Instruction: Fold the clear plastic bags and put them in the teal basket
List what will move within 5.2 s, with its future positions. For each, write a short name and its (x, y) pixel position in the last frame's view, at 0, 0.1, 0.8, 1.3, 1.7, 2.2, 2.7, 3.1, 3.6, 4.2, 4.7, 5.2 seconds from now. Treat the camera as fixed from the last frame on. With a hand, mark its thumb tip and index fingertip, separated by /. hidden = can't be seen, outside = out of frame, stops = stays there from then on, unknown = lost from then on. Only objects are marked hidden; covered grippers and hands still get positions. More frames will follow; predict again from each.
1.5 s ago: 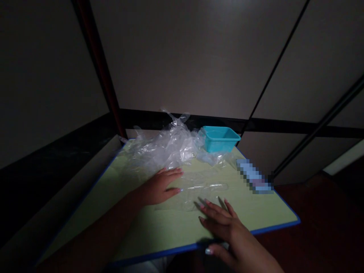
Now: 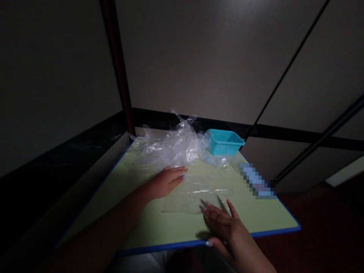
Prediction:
left hand: (184, 178)/(190, 172) (184, 176)/(189, 171) (176, 159)/(187, 170) (181, 164)/(184, 172) (181, 164)/(182, 178) (180, 163)/(181, 180) (186, 192)/(183, 190) (181, 187)/(178, 188) (178, 185)/(179, 185) (174, 180)/(175, 183) (189, 189)/(191, 179) (191, 199)/(198, 182)
right hand: (210, 243)/(200, 217) (211, 246)/(201, 219) (221, 242)/(208, 227) (218, 216)/(209, 211) (215, 207)/(208, 203) (211, 190)/(205, 191) (208, 185)/(203, 187) (206, 183)/(204, 188) (205, 181)/(202, 187) stops

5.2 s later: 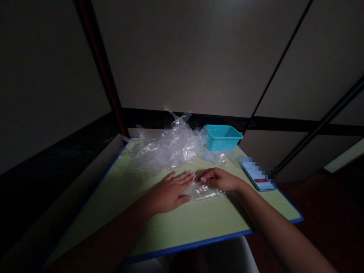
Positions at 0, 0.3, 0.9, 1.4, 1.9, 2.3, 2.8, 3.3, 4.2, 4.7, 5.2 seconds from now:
clear plastic bag: (198, 192) (198, 193) (199, 192) (200, 193) (200, 192) (209, 189) (204, 188) (203, 188) (205, 188) (204, 188) (199, 192)
right hand: (202, 182)/(199, 187) (202, 183)/(200, 189) (203, 182)/(203, 187) (202, 179)/(204, 183) (204, 172)/(205, 185) (219, 158)/(218, 179) (217, 179)/(216, 177) (219, 179)/(222, 171) (215, 158)/(214, 167) (207, 162)/(206, 170) (209, 171)/(203, 184)

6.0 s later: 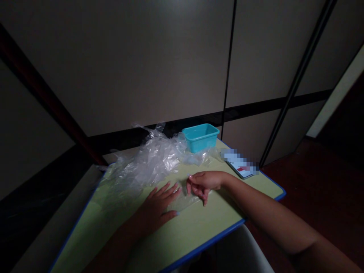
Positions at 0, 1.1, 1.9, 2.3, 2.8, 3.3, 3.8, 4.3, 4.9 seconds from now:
clear plastic bag: (184, 199) (188, 196) (190, 196) (190, 193) (184, 200) (191, 194) (191, 194) (189, 196) (193, 193)
right hand: (187, 176)/(190, 195) (197, 176)/(205, 185) (199, 177)/(205, 187) (206, 169)/(214, 177) (186, 186)/(189, 197) (197, 176)/(204, 184) (205, 172)/(214, 178) (186, 174)/(187, 182) (198, 163)/(203, 172)

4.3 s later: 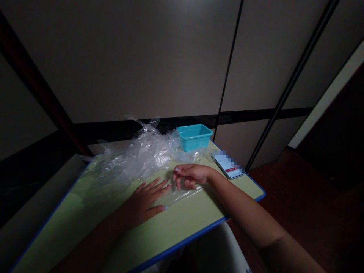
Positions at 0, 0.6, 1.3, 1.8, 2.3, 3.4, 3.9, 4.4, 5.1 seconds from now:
clear plastic bag: (177, 193) (182, 190) (180, 191) (174, 193) (168, 196) (167, 191) (164, 192) (168, 193) (162, 195)
right hand: (177, 171)/(177, 179) (189, 161)/(193, 171) (187, 164)/(187, 172) (176, 182)/(177, 184) (177, 198)/(165, 181) (173, 202)/(172, 170) (173, 182)/(172, 167) stops

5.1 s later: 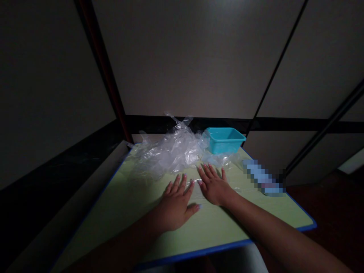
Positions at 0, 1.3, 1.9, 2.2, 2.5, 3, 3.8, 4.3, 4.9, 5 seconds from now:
clear plastic bag: (198, 193) (205, 191) (214, 192) (211, 191) (208, 195) stops
left hand: (200, 207)/(194, 183) (187, 196)/(182, 177) (196, 213)/(204, 190) (192, 202)/(199, 180) (181, 179)/(183, 161) (170, 173)/(168, 155) (189, 188)/(193, 168) (178, 176)/(178, 158) (176, 172)/(173, 155) (177, 173)/(173, 155)
right hand: (200, 182)/(199, 167) (200, 180)/(199, 166) (200, 179)/(200, 166) (201, 178)/(200, 166) (208, 168)/(208, 153) (223, 158)/(227, 143) (200, 177)/(195, 159) (202, 172)/(203, 154) stops

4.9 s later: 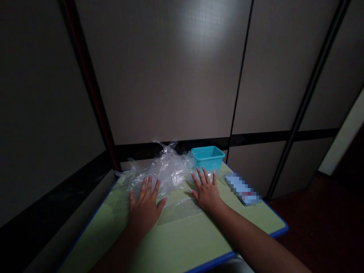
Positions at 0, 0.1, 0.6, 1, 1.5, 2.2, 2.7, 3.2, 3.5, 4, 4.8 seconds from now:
left hand: (163, 196)/(159, 179) (163, 196)/(160, 179) (176, 220)/(183, 200) (150, 188)/(143, 174) (154, 192)/(146, 178) (180, 217)/(181, 188) (144, 187)/(134, 171) (174, 221)/(176, 199) unknown
right hand: (190, 190)/(191, 172) (190, 190)/(190, 173) (185, 206)/(175, 198) (206, 173)/(208, 159) (206, 173)/(210, 160) (183, 200)/(177, 183) (220, 166)/(228, 154) (183, 218)/(178, 201) (192, 201)/(190, 188) (193, 200)/(190, 186) (208, 184)/(210, 186)

